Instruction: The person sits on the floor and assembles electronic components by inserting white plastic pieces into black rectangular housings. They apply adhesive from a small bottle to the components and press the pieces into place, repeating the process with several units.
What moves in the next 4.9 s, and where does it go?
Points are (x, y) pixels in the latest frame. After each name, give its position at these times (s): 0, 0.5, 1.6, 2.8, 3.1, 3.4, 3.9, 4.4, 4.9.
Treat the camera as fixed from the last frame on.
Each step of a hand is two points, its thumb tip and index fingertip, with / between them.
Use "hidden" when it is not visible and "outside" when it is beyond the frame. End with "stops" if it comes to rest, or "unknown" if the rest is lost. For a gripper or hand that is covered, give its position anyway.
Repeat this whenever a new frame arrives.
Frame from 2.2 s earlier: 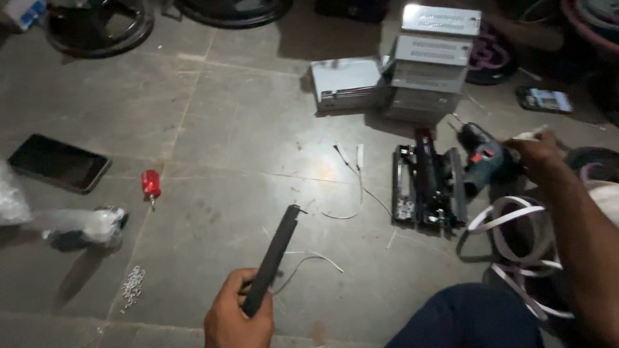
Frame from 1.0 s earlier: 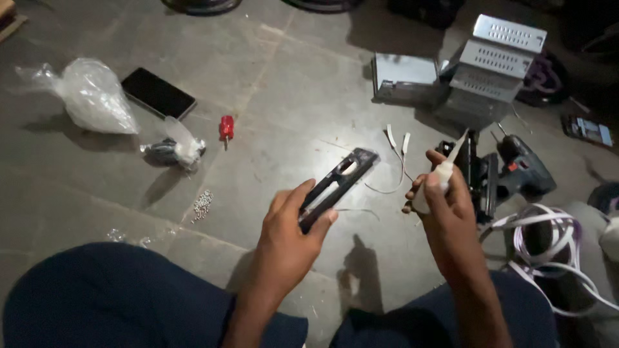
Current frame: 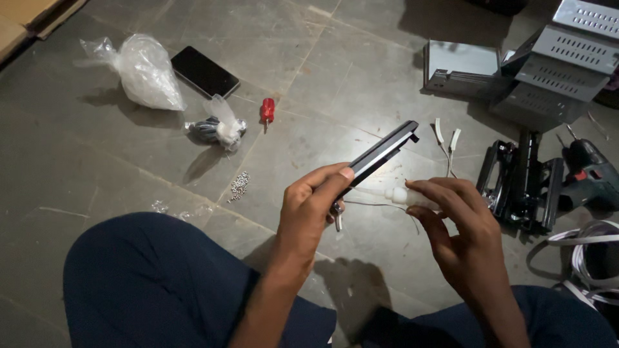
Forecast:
black rectangular plastic housing: (371, 162) (376, 164) (379, 169) stops
small white glue bottle: (414, 198) (411, 197) (402, 200) (401, 199) (410, 195) (414, 194) (414, 194) (422, 192) (436, 186)
right hand: (410, 210)/(409, 183) (410, 210)/(408, 183) (417, 212)/(407, 186) (418, 211)/(412, 187) (429, 208)/(422, 183) (429, 206)/(421, 183) (429, 206)/(422, 184) (433, 205)/(428, 183) (442, 203)/(436, 177)

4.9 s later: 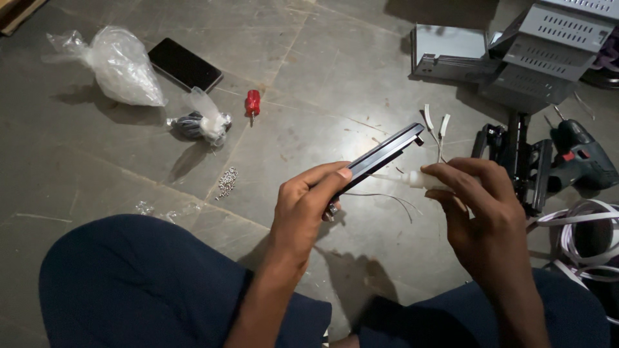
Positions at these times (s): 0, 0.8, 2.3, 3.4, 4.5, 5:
black rectangular plastic housing: (373, 162) (375, 163) (354, 150) (347, 146) (354, 155) (359, 154)
small white glue bottle: (427, 181) (427, 181) (450, 190) (460, 186) stops
white strip with thin wire: (333, 211) (333, 211) (333, 211) (338, 200) (390, 169) (384, 174)
left hand: (345, 173)/(355, 168) (348, 174)/(357, 170) (328, 164)/(334, 157) (325, 162)/(334, 155) (345, 175)/(353, 165) (351, 179)/(355, 164)
right hand: (434, 194)/(427, 168) (430, 194)/(425, 171) (435, 190)/(456, 183) (335, 202)/(342, 200) (388, 171)/(388, 164) (384, 174)/(386, 168)

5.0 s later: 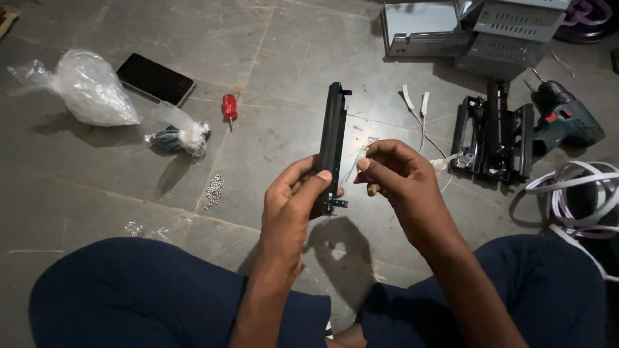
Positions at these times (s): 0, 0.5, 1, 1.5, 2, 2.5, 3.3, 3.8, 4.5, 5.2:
black rectangular plastic housing: (332, 149) (338, 150) (338, 151) (341, 152) (343, 151) (343, 151) (344, 150) (347, 150) (343, 147) (349, 153)
left hand: (326, 175)/(331, 159) (331, 179)/(336, 163) (333, 178)/(335, 161) (337, 180)/(339, 162) (339, 180)/(341, 162) (338, 181)/(341, 163) (341, 193)/(340, 172) (341, 180)/(339, 172) (338, 180)/(341, 181) (338, 182)/(341, 178)
right hand: (361, 165)/(363, 158) (355, 169)/(355, 160) (352, 170)/(352, 160) (349, 171)/(351, 159) (348, 168)/(352, 154) (348, 169)/(355, 147) (347, 170)/(359, 157) (350, 171)/(365, 163) (346, 171)/(351, 167) (343, 174)/(346, 178)

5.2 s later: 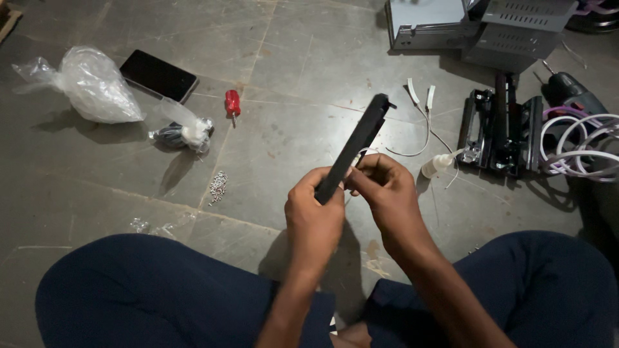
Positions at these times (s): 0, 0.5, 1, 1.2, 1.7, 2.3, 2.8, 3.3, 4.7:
black rectangular plastic housing: (353, 149) (358, 145) (358, 149) (352, 147) (355, 149) (341, 144) (348, 142) (357, 145) (371, 137)
white strip with thin wire: (351, 169) hidden hidden hidden hidden (346, 164) (347, 163) hidden (365, 156)
left hand: (341, 178)/(344, 174) (346, 180)/(350, 170) (341, 178)/(342, 171) (338, 177)/(336, 172) (338, 179)/(337, 166) (335, 176)/(338, 176) (342, 183)/(345, 168) (358, 192)/(348, 154) (332, 161)/(354, 155)
right hand: (347, 171)/(350, 174) (353, 162)/(352, 166) (348, 169)/(349, 170) (349, 170)/(349, 171) (354, 165)/(346, 170) (348, 170)/(343, 174) (363, 159)/(347, 164) (365, 160)/(353, 161) (371, 158)/(363, 156)

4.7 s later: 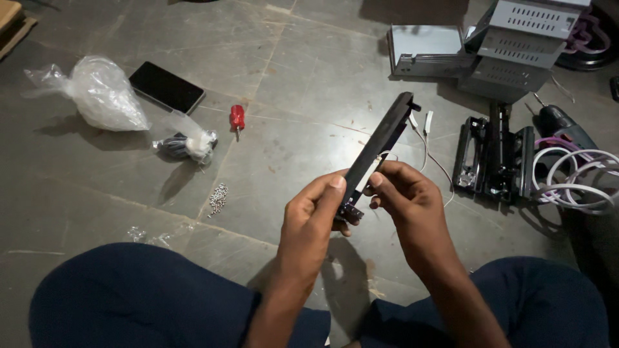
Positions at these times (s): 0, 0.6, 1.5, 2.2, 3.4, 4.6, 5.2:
black rectangular plastic housing: (375, 158) (373, 159) (368, 159) (302, 117) (287, 98) (293, 97) (293, 97)
white strip with thin wire: (368, 175) (366, 177) (365, 177) (309, 136) (291, 106) hidden (293, 108)
black rectangular plastic housing: (470, 157) (470, 157) (470, 157) (470, 157) (468, 159) (318, 149) (315, 138)
white strip with thin wire: (413, 121) (413, 121) (413, 121) (413, 121) (413, 121) (413, 121) (401, 120)
left hand: (338, 179)/(358, 174) (340, 179)/(358, 174) (325, 176)/(352, 183) (308, 159)/(299, 147) (271, 106)/(258, 106) (311, 122)/(325, 133) (304, 114)/(327, 133)
right hand: (374, 178)/(366, 176) (371, 178)/(362, 176) (369, 184)/(364, 180) (379, 178)/(368, 174) (452, 195)/(467, 193) (359, 199)/(360, 168) (400, 124)/(407, 121)

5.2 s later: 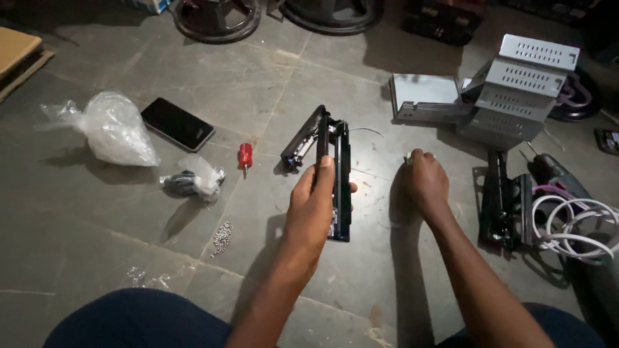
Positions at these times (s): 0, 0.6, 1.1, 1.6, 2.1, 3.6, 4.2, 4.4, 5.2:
black rectangular plastic housing: (335, 180) (362, 189) (378, 195) (378, 196) (373, 171) (393, 195) (385, 199) (387, 198) (390, 203)
white strip with thin wire: (408, 159) (400, 202) (393, 208) (399, 210) (430, 192) (440, 193) (426, 200) (424, 201) (414, 208)
left hand: (326, 158)/(346, 176) (355, 172)/(369, 192) (376, 182)/(385, 201) (363, 187)/(381, 189) (391, 201)/(374, 160) (373, 186)/(390, 177) (377, 194)/(371, 169) (379, 194)/(373, 169) (386, 195)/(385, 178)
right hand: (408, 163)/(414, 160) (425, 210)/(417, 182) (404, 223)/(394, 212) (402, 227)/(398, 224) (426, 211)/(417, 205) (439, 209)/(432, 206) (425, 215)/(421, 209) (424, 216)/(419, 210) (417, 220)/(410, 218)

